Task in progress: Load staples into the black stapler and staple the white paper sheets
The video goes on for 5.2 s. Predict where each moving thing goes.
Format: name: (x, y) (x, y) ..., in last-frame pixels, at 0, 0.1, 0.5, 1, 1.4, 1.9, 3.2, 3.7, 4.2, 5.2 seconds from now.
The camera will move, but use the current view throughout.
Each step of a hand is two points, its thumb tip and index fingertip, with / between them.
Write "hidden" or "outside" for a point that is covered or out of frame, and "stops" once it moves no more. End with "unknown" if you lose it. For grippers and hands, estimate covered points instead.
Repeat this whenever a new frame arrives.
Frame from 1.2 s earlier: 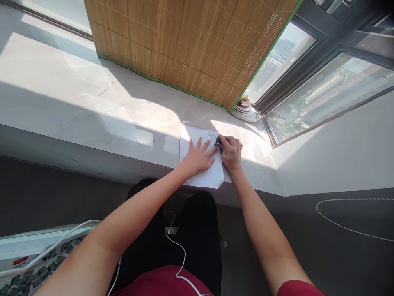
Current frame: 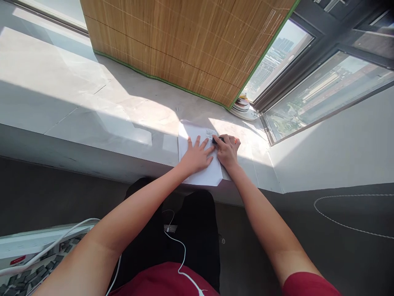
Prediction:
black stapler: (217, 141) (218, 140) (232, 139) (230, 139) (212, 139) (202, 144) (187, 134) (181, 133) (203, 146) (203, 150)
small strip of staples: hidden hidden hidden hidden hidden hidden hidden hidden (163, 130) (237, 127)
left hand: (213, 157)/(215, 146) (213, 157)/(215, 147) (213, 157)/(215, 147) (200, 145)/(205, 139) (190, 148)/(191, 141) (187, 147)/(188, 139) (153, 118)/(165, 115) (151, 119)/(163, 113) (157, 117)/(173, 113) (165, 134)/(158, 124)
right hand: (220, 145)/(212, 136) (222, 144)/(214, 135) (234, 143)/(240, 134) (234, 144)/(237, 142) (218, 143)/(221, 139) (222, 143)/(214, 143) (193, 138)/(188, 133) (188, 142)/(178, 136) (203, 147)/(207, 143) (235, 130)/(233, 129)

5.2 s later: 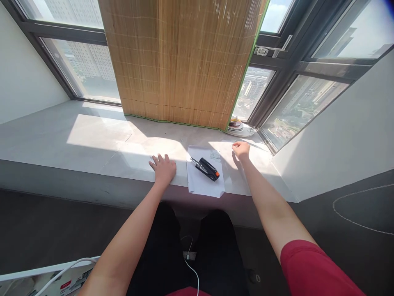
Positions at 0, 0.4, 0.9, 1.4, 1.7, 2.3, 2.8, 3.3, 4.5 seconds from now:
left hand: (175, 161)/(170, 154) (175, 158)/(172, 156) (184, 145)/(185, 143) (180, 155)/(187, 156) (184, 153)/(189, 149) (194, 157)/(197, 155) (194, 162)/(199, 158) (195, 162)/(199, 160) (196, 164)/(197, 154)
right hand: (234, 147)/(232, 147) (232, 157)/(229, 155) (227, 163)/(225, 165) (228, 162)/(226, 162) (206, 172)/(207, 162) (209, 169)/(208, 161) stops

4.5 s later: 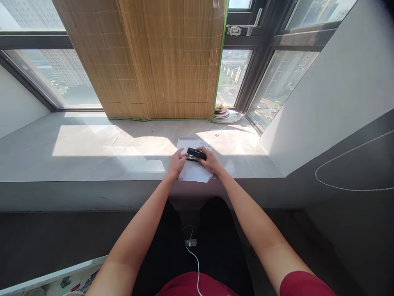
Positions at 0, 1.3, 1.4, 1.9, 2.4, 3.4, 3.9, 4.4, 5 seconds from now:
black stapler: (196, 155) (191, 160) (191, 160) (191, 160) (191, 160) (216, 151) (211, 151) (210, 151) (206, 149)
white paper sheets: (195, 162) (189, 164) (174, 164) (154, 166) (187, 162) (186, 162) (184, 161) (188, 164) (188, 164)
left hand: (184, 158)/(185, 148) (132, 154)/(125, 152) (131, 154)/(125, 152) (127, 154)/(126, 152) (128, 155)/(126, 153) (127, 154)/(127, 153) (201, 164)/(195, 153) (206, 167)/(202, 155) (210, 168)/(205, 156)
right hand: (197, 159)/(195, 151) (184, 146)/(186, 138) (170, 146)/(172, 138) (153, 148)/(153, 139) (183, 146)/(182, 140) (215, 150)/(215, 145) (212, 152)/(208, 144) (213, 152)/(207, 142) (209, 150)/(201, 141)

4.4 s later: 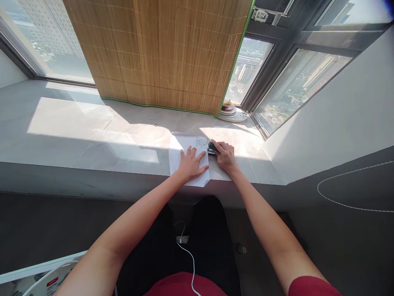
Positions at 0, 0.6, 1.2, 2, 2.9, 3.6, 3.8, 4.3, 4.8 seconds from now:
black stapler: (213, 149) (209, 146) (207, 145) (207, 146) (206, 146) (213, 144) (219, 142) (216, 140) (195, 152)
right hand: (216, 151)/(211, 139) (212, 148)/(205, 137) (212, 148)/(205, 137) (211, 149)/(203, 138) (211, 148)/(203, 140) (218, 148)/(212, 136) (222, 145)/(224, 137) (217, 143)/(219, 138) (202, 149)/(199, 145)

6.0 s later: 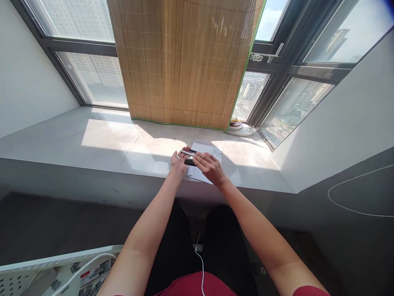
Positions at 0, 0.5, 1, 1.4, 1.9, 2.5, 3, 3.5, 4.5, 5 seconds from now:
black stapler: (193, 159) (209, 160) (211, 158) stops
small strip of staples: (174, 140) (174, 140) (174, 140) (174, 140) (174, 140) (174, 140) (181, 142) (188, 145) (197, 154) (197, 155)
small strip of staples: hidden hidden (197, 156) (203, 156) (218, 149) (229, 143) stops
left hand: (177, 148)/(187, 148) (174, 148)/(175, 156) (188, 143)/(202, 147) (191, 144)/(196, 144) (176, 155)/(170, 150) (172, 150)/(171, 147) (174, 145)/(176, 147) (187, 150)/(189, 148) (194, 157)/(201, 154) (194, 155)/(199, 155)
right hand: (198, 163)/(190, 162) (206, 163)/(207, 159) (202, 157)/(201, 153) (204, 156)/(204, 157) (230, 147)/(227, 147) (228, 157)/(226, 157) (227, 157)/(225, 157) (224, 153)/(221, 153) (211, 164)/(210, 158) (211, 165)/(210, 158)

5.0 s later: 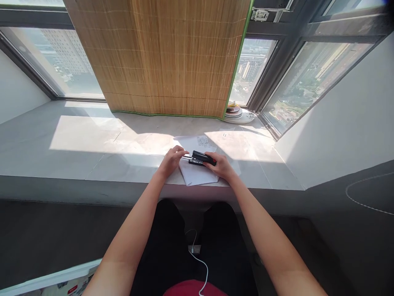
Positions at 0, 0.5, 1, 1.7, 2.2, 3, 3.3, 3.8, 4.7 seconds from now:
black stapler: (203, 159) (203, 159) (203, 159) (203, 159) (204, 159) (230, 161) (227, 161) (212, 151) (221, 141)
left hand: (183, 153)/(189, 152) (184, 153)/(187, 151) (186, 156)/(188, 153) (187, 158)/(188, 155) (192, 166)/(193, 151) (182, 149)/(184, 146) (182, 148)/(185, 147) (194, 137)/(194, 138) (209, 150)/(212, 142)
right hand: (204, 163)/(202, 155) (204, 163)/(202, 155) (205, 163)/(203, 155) (205, 163)/(203, 155) (205, 162)/(204, 156) (225, 166)/(226, 161) (222, 166)/(223, 161) (211, 157)/(208, 150) (222, 148)/(218, 141)

